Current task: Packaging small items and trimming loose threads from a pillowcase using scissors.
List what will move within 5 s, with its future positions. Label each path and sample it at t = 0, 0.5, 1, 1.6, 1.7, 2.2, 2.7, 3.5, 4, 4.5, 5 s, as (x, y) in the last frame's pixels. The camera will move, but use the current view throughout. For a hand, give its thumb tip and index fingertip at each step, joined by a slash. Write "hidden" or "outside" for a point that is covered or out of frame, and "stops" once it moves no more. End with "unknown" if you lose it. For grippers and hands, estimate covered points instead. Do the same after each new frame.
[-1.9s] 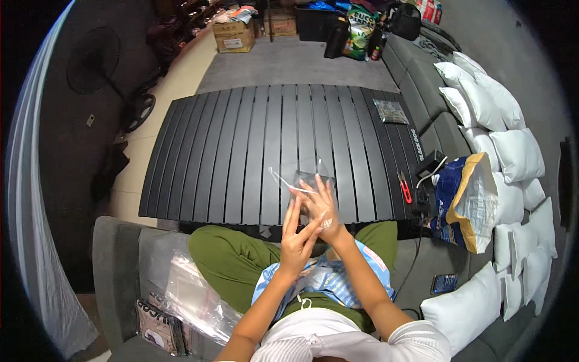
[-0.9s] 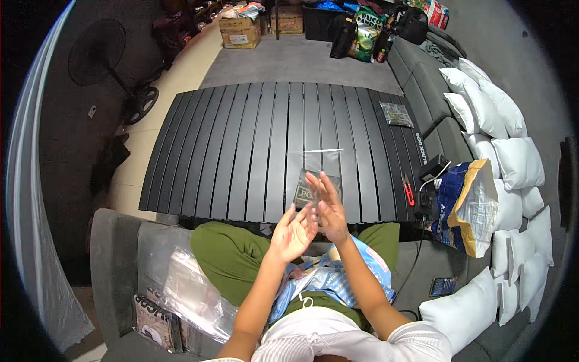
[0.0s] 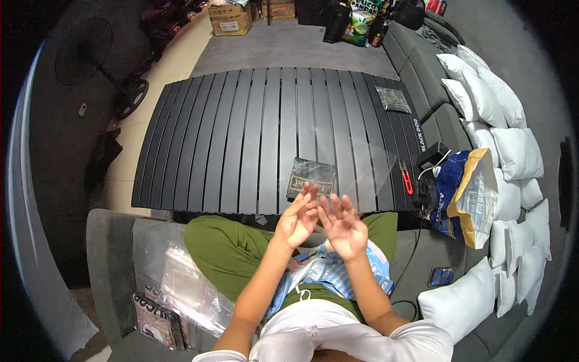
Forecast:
clear plastic bag: (348, 176) (310, 164) (297, 136) (297, 141) (299, 141) (305, 147) (314, 155) (312, 163) (313, 162) (316, 161) (317, 166)
left hand: (304, 198)/(307, 186) (285, 175)/(287, 166) (283, 156)/(284, 150) (291, 164)/(292, 158) (292, 166)/(292, 159) (294, 170)/(296, 165) (295, 172)/(295, 167) (317, 209)/(328, 192) (320, 203)/(327, 186) (306, 195)/(310, 180) (302, 178)/(308, 168)
right hand: (349, 212)/(343, 196) (332, 171)/(325, 166) (327, 146)/(320, 145) (327, 157)/(323, 150) (328, 158)/(324, 152) (335, 165)/(332, 161) (339, 171)/(340, 165) (340, 175)/(340, 172) (340, 177)/(338, 175) (331, 183)/(335, 175) (298, 219)/(297, 203)

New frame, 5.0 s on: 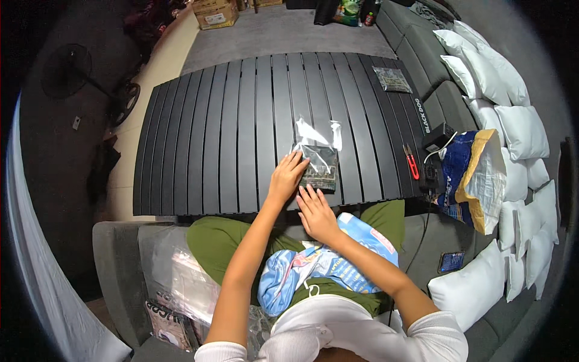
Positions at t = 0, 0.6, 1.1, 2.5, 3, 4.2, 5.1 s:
clear plastic bag: (318, 156) (317, 149) (314, 142) (313, 142) (310, 159) (313, 180) (339, 221)
folded camouflage POLICE cloth: (318, 168) (319, 155) (314, 142) (314, 136) (310, 154) (312, 175) (339, 223)
left hand: (302, 169)/(308, 158) (304, 172)/(307, 160) (303, 170)/(307, 157) (309, 148)/(308, 134) (310, 168)/(301, 147) (298, 219)/(308, 192) (310, 192)/(320, 195)
right hand: (302, 213)/(299, 196) (305, 192)/(309, 176) (305, 182)/(310, 162) (335, 164)/(330, 154) (320, 167)/(323, 148) (345, 212)/(336, 186) (375, 189)/(368, 193)

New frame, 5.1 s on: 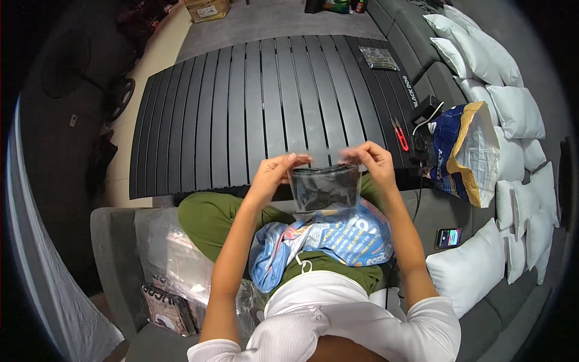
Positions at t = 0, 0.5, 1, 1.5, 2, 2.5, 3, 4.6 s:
clear plastic bag: (325, 186) (357, 229) (350, 226) (345, 223) (338, 229) (338, 231) stops
folded camouflage POLICE cloth: (325, 188) (356, 237) (352, 231) (345, 229) (339, 234) (339, 235) (337, 236) (340, 240)
left hand: (294, 156)/(306, 161) (331, 190)/(343, 200) (344, 212)/(347, 205) (326, 199)/(334, 196) (331, 207)/(335, 202) (333, 208)/(338, 203) (333, 209)/(337, 204) (337, 213)/(342, 206)
right hand: (359, 152)/(353, 157) (390, 191)/(386, 198) (373, 213)/(369, 196) (372, 190)/(375, 178) (334, 202)/(334, 196) (341, 197)/(342, 192) (338, 206)/(339, 201) (345, 200)/(346, 197)

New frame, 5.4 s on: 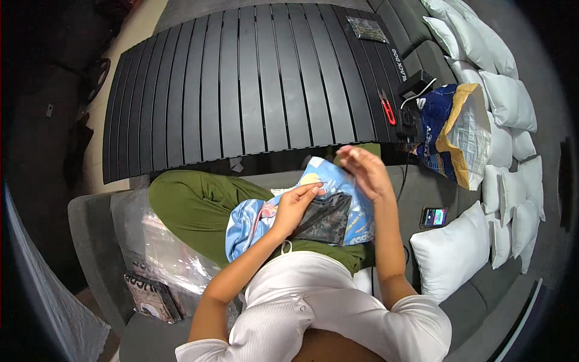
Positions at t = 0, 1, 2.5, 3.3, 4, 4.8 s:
clear plastic bag: (322, 213) (323, 211) (312, 167) (274, 123) (274, 117) (277, 123)
folded camouflage POLICE cloth: (323, 218) (323, 216) (312, 170) (276, 128) (275, 126) (280, 128)
left hand: (316, 190)/(322, 184) (312, 186)/(319, 182) (286, 164)/(292, 153) (243, 99)/(248, 97) (274, 122)/(271, 106) (242, 97)/(236, 100)
right hand: (352, 154)/(342, 150) (354, 152)/(355, 153) (354, 173)/(328, 150) (295, 106)/(301, 105) (280, 121)/(279, 103) (300, 92)/(308, 87)

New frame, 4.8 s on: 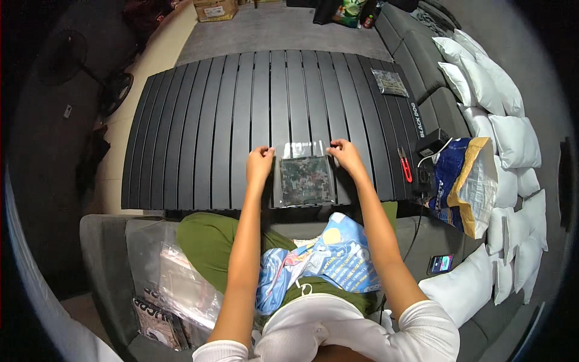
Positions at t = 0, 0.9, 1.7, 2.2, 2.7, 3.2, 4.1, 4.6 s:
left hand: (273, 148)/(266, 148) (281, 152)/(280, 154) (281, 148)/(282, 150) (278, 150)/(279, 151) (280, 153)/(280, 153) (282, 155)/(281, 155) (279, 163)/(277, 162) (279, 166)/(278, 162)
right hand: (327, 147)/(334, 141) (330, 148)/(327, 150) (328, 147)/(326, 149) (332, 148)/(330, 150) (331, 151)/(330, 152) (330, 153)/(331, 152) (333, 160)/(332, 159) (333, 164)/(331, 159)

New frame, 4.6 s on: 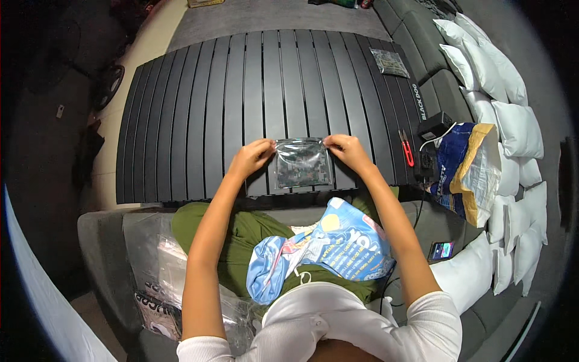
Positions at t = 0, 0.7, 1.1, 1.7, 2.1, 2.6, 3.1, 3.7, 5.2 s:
clear plastic bag: (302, 163) (301, 163) (302, 162) (300, 160) (303, 165) (304, 154) (289, 153) (289, 153) (285, 170)
folded camouflage POLICE cloth: (302, 165) (301, 165) (302, 164) (300, 162) (303, 166) (304, 154) (289, 154) (289, 154) (285, 171)
left hand: (273, 150)/(271, 147) (269, 156)/(271, 152) (272, 155)/(274, 141) (294, 158)/(283, 137) (277, 145)/(270, 140) (278, 131)/(274, 122) (253, 175)/(258, 170) (274, 160)/(264, 140) (263, 165)/(258, 160)
right hand: (329, 147)/(328, 142) (330, 150)/(327, 145) (336, 150)/(333, 135) (303, 164)/(313, 136) (320, 144)/(319, 129) (331, 145)/(328, 143) (357, 153)/(349, 151) (317, 166)/(317, 147) (310, 152)/(312, 149)

